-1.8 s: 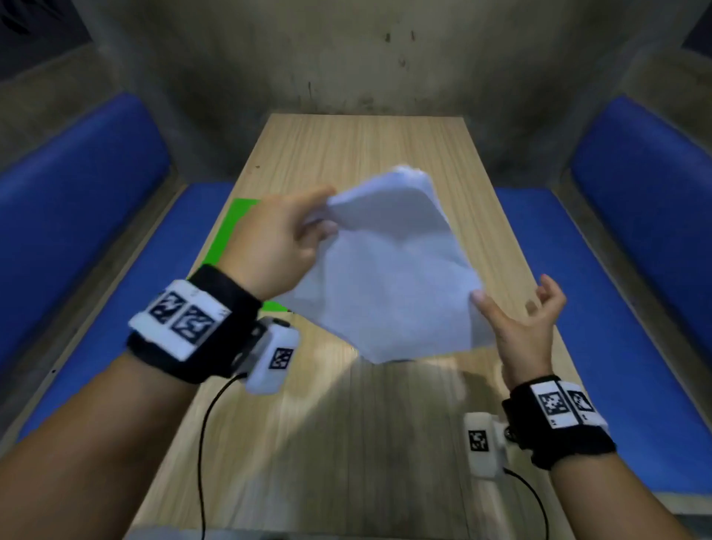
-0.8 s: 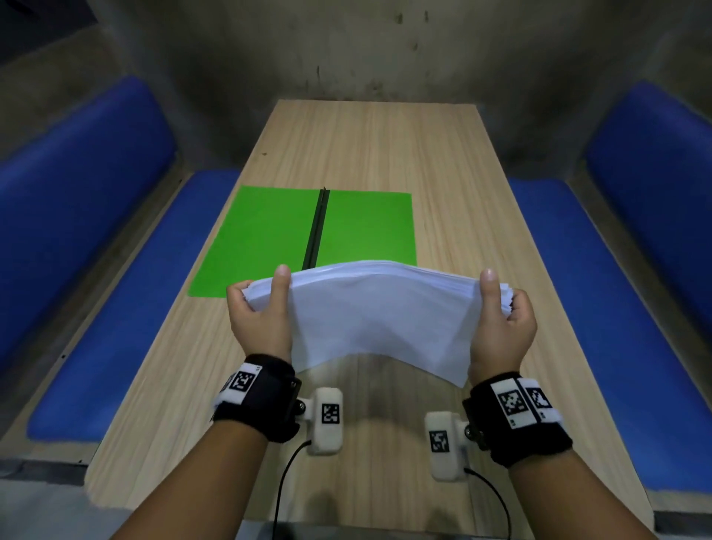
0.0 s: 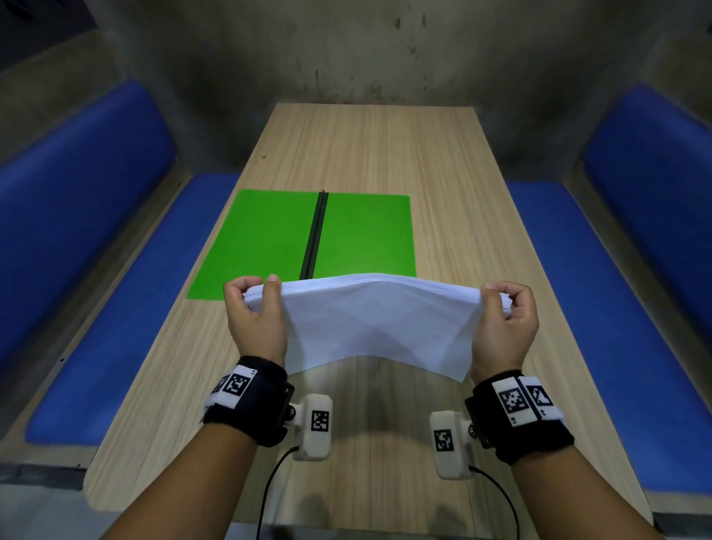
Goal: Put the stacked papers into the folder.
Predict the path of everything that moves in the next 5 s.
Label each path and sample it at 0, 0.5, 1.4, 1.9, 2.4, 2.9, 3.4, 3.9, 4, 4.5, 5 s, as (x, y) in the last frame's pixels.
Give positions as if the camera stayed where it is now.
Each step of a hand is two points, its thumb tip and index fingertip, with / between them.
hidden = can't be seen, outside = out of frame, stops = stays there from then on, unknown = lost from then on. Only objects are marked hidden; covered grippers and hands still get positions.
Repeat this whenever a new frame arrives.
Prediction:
stack of white papers: (378, 320) (377, 319) (377, 325) (377, 317) (376, 318) (376, 314) (380, 323) (381, 324) (386, 325) (409, 263) (390, 300)
left hand: (271, 275)/(260, 282) (280, 322)/(282, 305) (279, 308)/(276, 294) (275, 297)/(281, 262) (277, 303)/(263, 253) (276, 306)/(276, 290) (299, 314)/(299, 258) (376, 303)/(400, 262) (377, 289)/(393, 290) (347, 266)/(343, 234) (328, 300)/(302, 262)
right hand: (489, 283)/(490, 289) (474, 323)/(473, 301) (476, 318)/(484, 300) (484, 282)/(479, 297) (489, 281)/(479, 285) (473, 312)/(479, 294) (468, 317)/(474, 310) (469, 318)/(472, 311) (468, 318)/(471, 311) (474, 263)/(476, 235) (453, 291)/(479, 256)

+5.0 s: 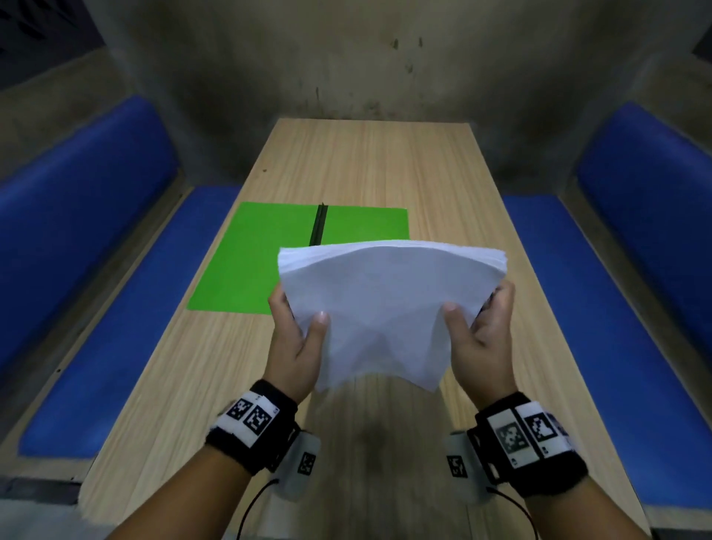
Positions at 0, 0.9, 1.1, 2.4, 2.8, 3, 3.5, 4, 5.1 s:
stack of white papers: (387, 312) (388, 300) (388, 313) hidden (415, 342) (404, 338) (404, 377) (400, 381) hidden
green folder with black spine: (295, 239) (295, 239) (295, 239) (311, 258) (323, 288) (324, 335) (331, 381) (331, 381) (411, 384)
left hand: (327, 312)/(302, 275) (321, 319)/(314, 283) (324, 337)/(311, 299) (298, 287)/(299, 261) (315, 330)/(317, 297) (323, 385)/(325, 342) (331, 437)/(329, 384) (292, 405)/(272, 371) (346, 409)/(328, 391)
right hand: (448, 304)/(473, 270) (448, 320)/(446, 289) (440, 339)/(442, 305) unknown

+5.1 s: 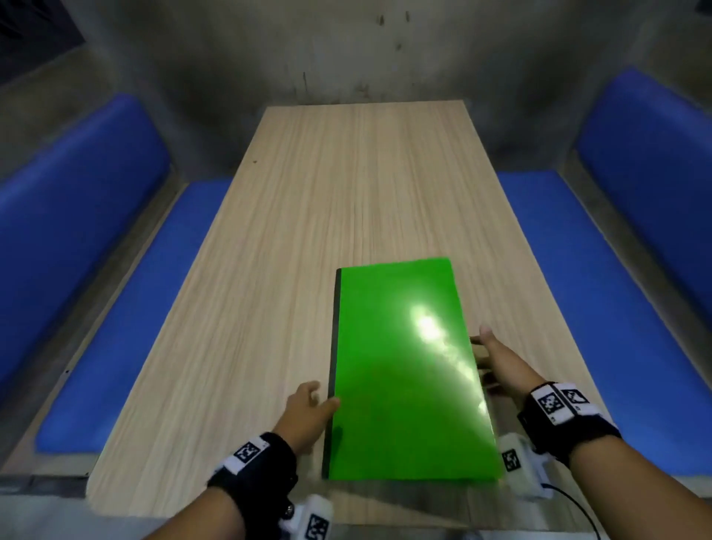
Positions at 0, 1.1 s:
green folder with black spine: (405, 367) (371, 277)
left hand: (341, 394)/(324, 378) (338, 339)/(341, 298)
right hand: (476, 329)/(458, 345) (393, 327)/(406, 281)

